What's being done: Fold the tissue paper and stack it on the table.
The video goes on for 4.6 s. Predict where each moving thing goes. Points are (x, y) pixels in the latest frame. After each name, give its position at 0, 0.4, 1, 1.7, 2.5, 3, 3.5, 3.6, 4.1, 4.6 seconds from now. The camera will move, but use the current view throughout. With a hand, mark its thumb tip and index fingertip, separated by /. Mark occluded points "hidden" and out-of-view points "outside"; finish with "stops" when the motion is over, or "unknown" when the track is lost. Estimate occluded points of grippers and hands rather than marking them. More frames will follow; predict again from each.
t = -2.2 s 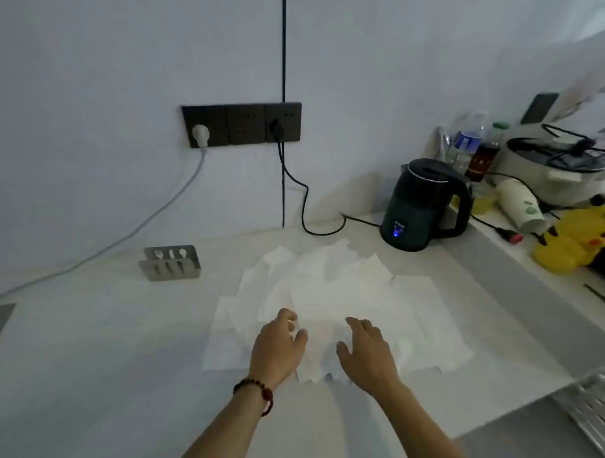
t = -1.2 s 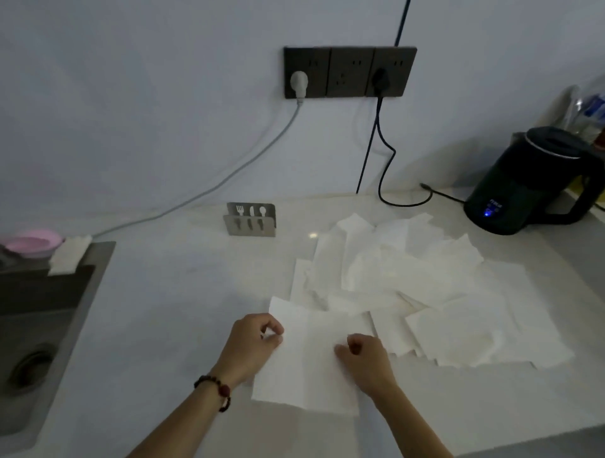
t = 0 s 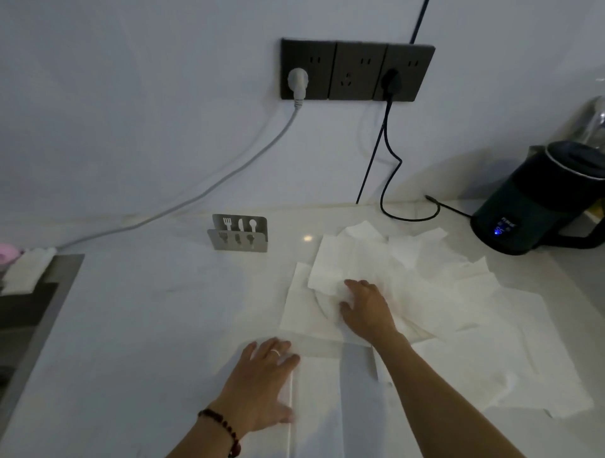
white tissue sheet: (298, 404) (298, 404) (298, 404) (298, 404) (298, 404) (298, 404) (298, 404) (298, 404) (298, 404) (269, 419)
white tissue sheet: (354, 269) (354, 276) (345, 274) (352, 284) (344, 339) (333, 455) outside outside outside (363, 454)
left hand: (298, 407)/(300, 347) (301, 387)/(299, 348) (293, 377)/(294, 343) (330, 290)/(331, 287) (299, 280)/(315, 289) (298, 405)/(299, 396) (292, 398)/(289, 401) (293, 400)/(288, 401) (293, 391)/(280, 376) (254, 406)/(241, 425)
right hand: (345, 302)/(346, 282) (349, 300)/(351, 302) (323, 292)/(322, 301) (355, 309)/(367, 289) (364, 332)/(354, 330) (378, 430)/(378, 449) (374, 430)/(386, 454) (373, 429)/(389, 453) (371, 421)/(395, 407) outside/(299, 407)

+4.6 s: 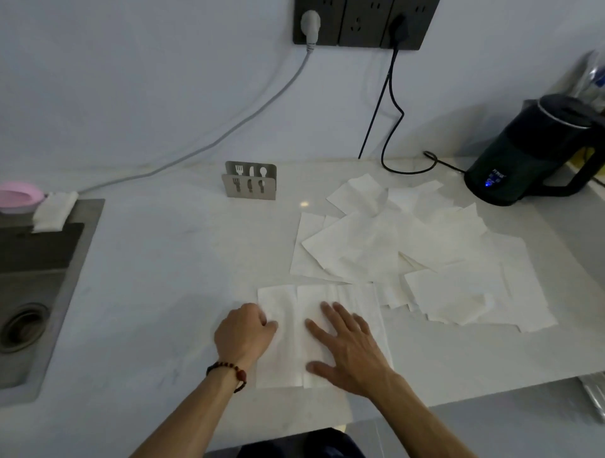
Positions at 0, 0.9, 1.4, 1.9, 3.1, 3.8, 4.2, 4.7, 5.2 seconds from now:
white tissue sheet: (282, 338) (321, 337) (314, 357) (314, 357) (314, 357) (314, 357) (314, 357) hidden hidden
white tissue sheet: (348, 245) (348, 245) (348, 245) (353, 233) (317, 295) (327, 300) (314, 315) (296, 340) (297, 338)
left hand: (272, 319)/(262, 332) (313, 339)/(314, 308) (309, 278)/(313, 258) (313, 252)/(316, 256) (324, 260)/(328, 256) (331, 276)/(346, 276) (285, 286)/(294, 290) (262, 322)/(265, 329) (264, 318)/(264, 328)
right hand: (307, 362)/(309, 323) (343, 331)/(342, 312) (338, 302)/(339, 287) (352, 258)/(343, 233) (334, 265)/(322, 269) (340, 278)/(328, 283) (349, 303)/(345, 296) (342, 328)/(339, 337) (344, 331)/(343, 344)

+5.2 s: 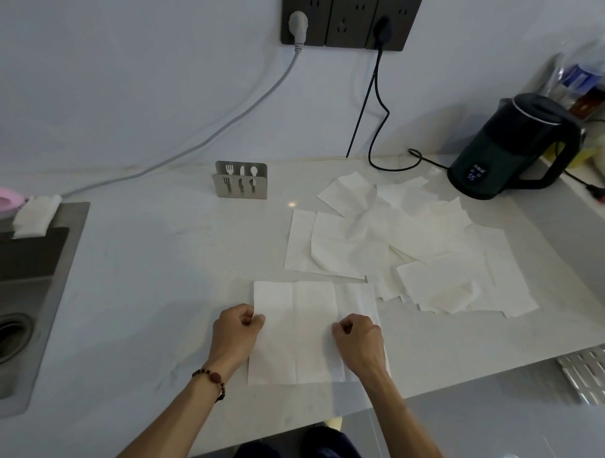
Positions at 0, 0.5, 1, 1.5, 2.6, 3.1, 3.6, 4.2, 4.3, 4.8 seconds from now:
white tissue sheet: (359, 302) (359, 302) (350, 329) (315, 333) (315, 323) stops
white tissue sheet: (296, 332) (299, 332) (282, 324) stops
white tissue sheet: (347, 244) (347, 244) (347, 244) (347, 244) (348, 244) (355, 233) (347, 227) (351, 233) (348, 241) (341, 279)
left hand: (261, 316)/(261, 325) (291, 319)/(288, 293) (313, 360)/(315, 310) (306, 346)/(298, 299) (321, 238)/(299, 225) (321, 227)/(329, 229) (327, 234)/(313, 229) (327, 226)/(332, 255) (328, 229)/(327, 238) (318, 268)/(327, 258)
right hand: (340, 324)/(340, 337) (338, 323)/(338, 333) (352, 331)/(366, 310) (338, 320)/(335, 306) (356, 272)/(356, 261) (365, 255)/(363, 247) (366, 251)/(377, 239) (354, 253)/(354, 246) (348, 263)/(345, 257) (391, 255)/(359, 269)

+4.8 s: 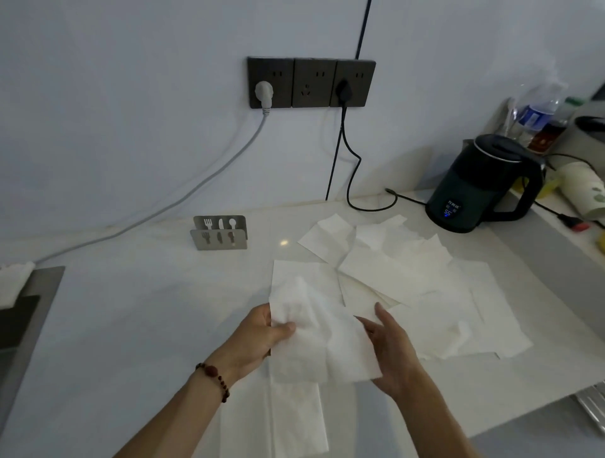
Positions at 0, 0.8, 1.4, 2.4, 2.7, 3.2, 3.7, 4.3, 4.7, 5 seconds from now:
white tissue sheet: (246, 415) (246, 415) (246, 415) (239, 407) (250, 402) (281, 406) (285, 403) stops
white tissue sheet: (320, 335) (307, 405) (303, 402) (321, 401) stops
white tissue sheet: (307, 274) (307, 274) (307, 274) (307, 274) (307, 274) (307, 274) (307, 274) (281, 279) (264, 302) (260, 340)
left hand: (296, 324)/(304, 312) (281, 387)/(273, 398) (279, 388)/(269, 398) (236, 385)/(221, 400) (251, 347)/(250, 363) (279, 409)/(287, 363) (279, 349)/(278, 328) (273, 282)/(282, 299) (262, 297)/(271, 289) (254, 319)/(268, 307)
right hand: (369, 305)/(339, 321) (341, 379)/(347, 390) (342, 376)/(346, 386) (272, 414)/(273, 366) (273, 418)/(275, 370) (304, 399)/(295, 371) (323, 349)/(320, 334) (294, 311)/(297, 312) (287, 311)/(295, 294) (291, 313)/(286, 313)

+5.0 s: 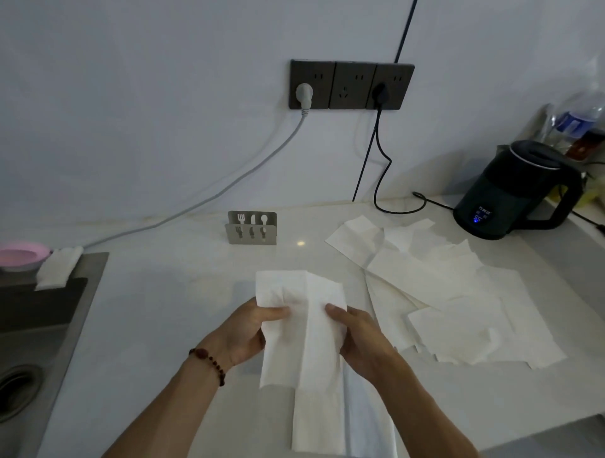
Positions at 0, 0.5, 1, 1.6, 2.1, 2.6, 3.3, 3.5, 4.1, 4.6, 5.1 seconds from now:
white tissue sheet: (367, 415) (367, 415) (367, 415) (367, 415) (367, 415) (358, 406) (319, 390) (328, 375) (369, 367) stops
white tissue sheet: (302, 329) (302, 378) (297, 392) (298, 389) (288, 357) stops
white tissue sheet: hidden (451, 326) (451, 326) (451, 326) (451, 326) (451, 326) (451, 326) (451, 326) (451, 326) (449, 322) (417, 308)
left hand: (290, 311)/(302, 301) (281, 356)/(283, 354) (277, 369)/(277, 372) (279, 366)/(280, 369) (325, 414)/(332, 369) (326, 416)/(329, 355) (297, 400)/(306, 358) (304, 386)/(315, 345) (360, 345)/(358, 326) (425, 324)/(397, 287) (405, 283)/(408, 284)
right hand: (325, 308)/(318, 308) (333, 375)/(350, 393) (338, 384)/(341, 399) (341, 384)/(345, 401) (366, 380)/(385, 364) (353, 364)/(363, 345) (336, 369)/(350, 354) (346, 362)/(357, 344) (411, 357)/(423, 325) (434, 306)/(437, 321) (431, 297)/(430, 297)

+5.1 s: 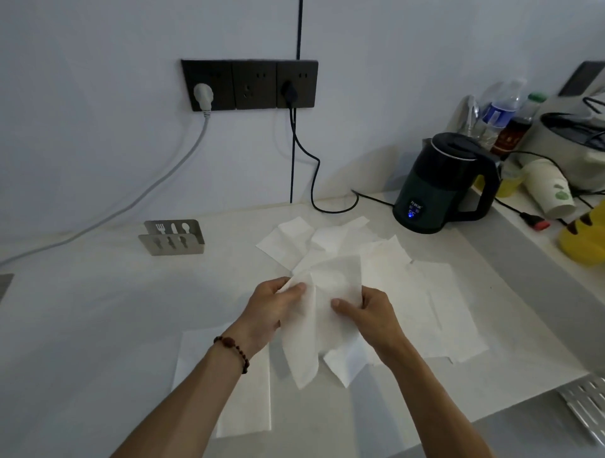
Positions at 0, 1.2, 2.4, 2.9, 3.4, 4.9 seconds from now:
white tissue sheet: (197, 359) (197, 359) (181, 376) (191, 373) (196, 368) (228, 371)
white tissue sheet: (323, 312) (244, 372) (165, 363) stops
left hand: (306, 287)/(312, 287) (233, 361)/(221, 371) (185, 343)/(178, 348) (191, 349)/(182, 333) (192, 351)/(200, 347) (211, 375)/(224, 335)
right hand: (332, 300)/(333, 299) (291, 353)/(293, 358) (218, 385)/(225, 341) (221, 392)/(231, 360) (219, 382)/(209, 357) (241, 353)/(256, 326)

